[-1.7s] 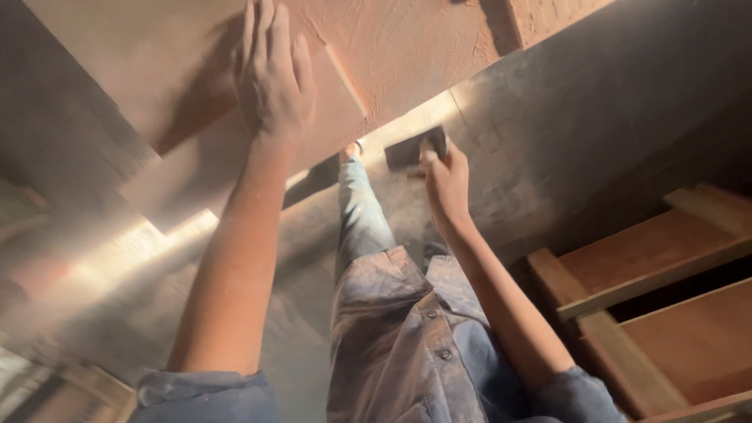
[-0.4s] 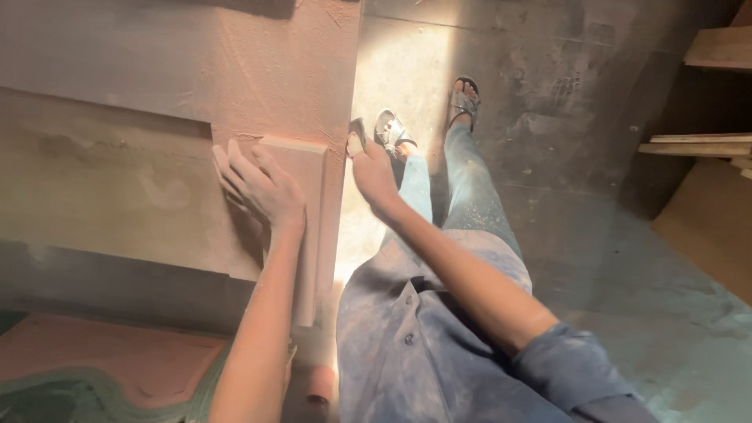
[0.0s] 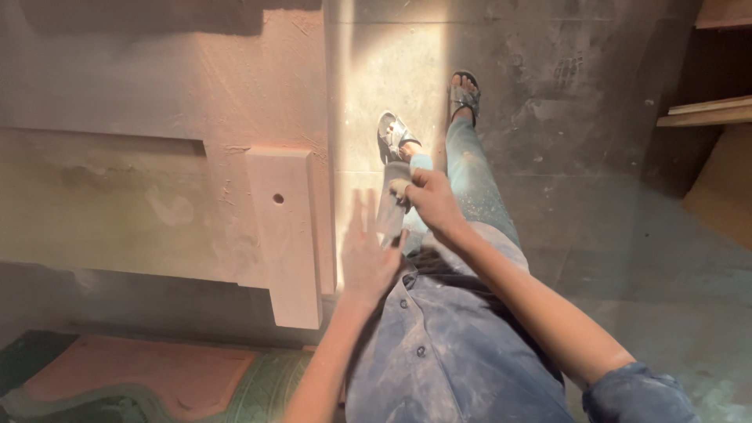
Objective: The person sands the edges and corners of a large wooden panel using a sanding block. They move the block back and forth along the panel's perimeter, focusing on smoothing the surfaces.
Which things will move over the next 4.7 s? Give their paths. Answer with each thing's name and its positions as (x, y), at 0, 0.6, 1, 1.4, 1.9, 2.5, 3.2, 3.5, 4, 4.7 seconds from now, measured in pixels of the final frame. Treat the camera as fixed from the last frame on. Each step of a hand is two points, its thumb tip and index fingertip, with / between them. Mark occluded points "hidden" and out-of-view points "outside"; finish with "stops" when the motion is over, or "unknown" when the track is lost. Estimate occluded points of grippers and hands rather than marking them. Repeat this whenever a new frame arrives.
dark sanding block: (394, 197) (321, 53) outside outside outside (323, 58) outside outside outside outside
left hand: (403, 237)/(368, 197) (299, 140)/(274, 101) (251, 103)/(221, 75) (252, 96)/(218, 68) (251, 92)/(215, 64) (250, 89)/(216, 57) (258, 91)/(223, 60) (260, 89)/(225, 57) (263, 81)/(228, 50) (263, 81)/(227, 52)
right hand: (398, 185)/(393, 190) (315, 55)/(322, 31) outside outside outside (323, 41)/(321, 26) outside outside outside outside

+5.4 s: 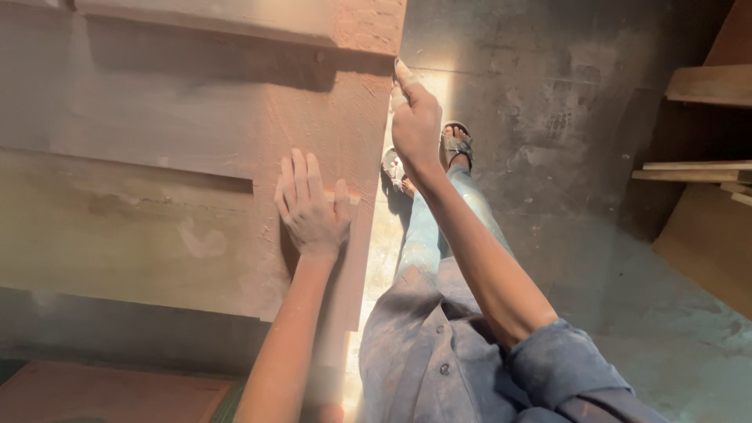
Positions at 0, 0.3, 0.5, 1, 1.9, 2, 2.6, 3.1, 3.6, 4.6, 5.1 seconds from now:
dark sanding block: (397, 85) (400, 86) (396, 79) (390, 102) (360, 196) (366, 161) (364, 169) (357, 256) (348, 282) (342, 230) (345, 287)
left hand: (344, 182)/(309, 154) (341, 180)/(307, 152) (340, 179)/(304, 151) (337, 175)/(301, 146) (336, 163)/(297, 131) (336, 162)/(297, 129) (324, 148)/(293, 118) (327, 140)/(295, 110) (321, 142)/(292, 109) (356, 190)/(352, 180) (374, 184)/(362, 168)
right hand: (398, 89)/(396, 62) (402, 94)/(395, 57) (394, 84)/(389, 54) (388, 102)/(384, 68) (358, 160)/(380, 122) (362, 138)/(384, 110) (358, 181)/(371, 156) (344, 259)/(367, 217) (340, 276)/(357, 239) (337, 256)/(345, 271) (334, 289)/(357, 253)

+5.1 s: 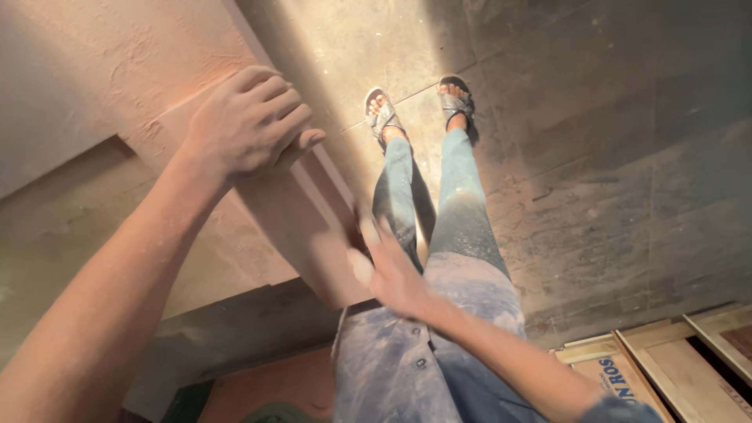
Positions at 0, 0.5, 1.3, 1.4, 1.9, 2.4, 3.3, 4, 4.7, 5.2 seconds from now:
dark sanding block: (360, 239) (390, 261) (391, 251) (409, 248) (391, 249) (404, 253) (390, 259) (395, 262) (387, 269) hidden
left hand: (322, 126)/(299, 113) (321, 123)/(298, 111) (318, 118)/(296, 111) (311, 119)/(297, 107) (324, 128)/(299, 122) (325, 133)/(298, 126) (324, 127)/(294, 122) (317, 120)/(293, 119) (253, 91)/(238, 75) (273, 106)/(253, 76)
right hand: (348, 246)/(360, 196) (418, 278)/(396, 246) (410, 265)/(396, 215) (432, 267)/(413, 241) (397, 262)/(388, 210) (421, 283)/(415, 238) (416, 299)/(405, 259) (420, 294)/(414, 255) (392, 284)/(382, 243) (332, 144)/(334, 107)

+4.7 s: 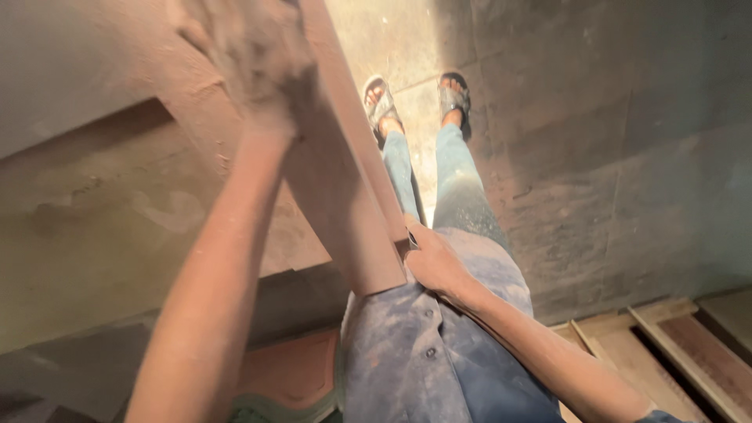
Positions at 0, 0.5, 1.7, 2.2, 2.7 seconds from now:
dark sanding block: (409, 239) hidden (433, 187) (704, 122) outside
left hand: (285, 15)/outside (307, 35)/(284, 0) (403, 42)/(379, 12) (456, 82)/(418, 85) (730, 46)/outside
right hand: (416, 253)/(401, 213) (356, 96)/(359, 56) (443, 210)/(437, 157) (712, 131)/(711, 98) (729, 63)/(750, 3)

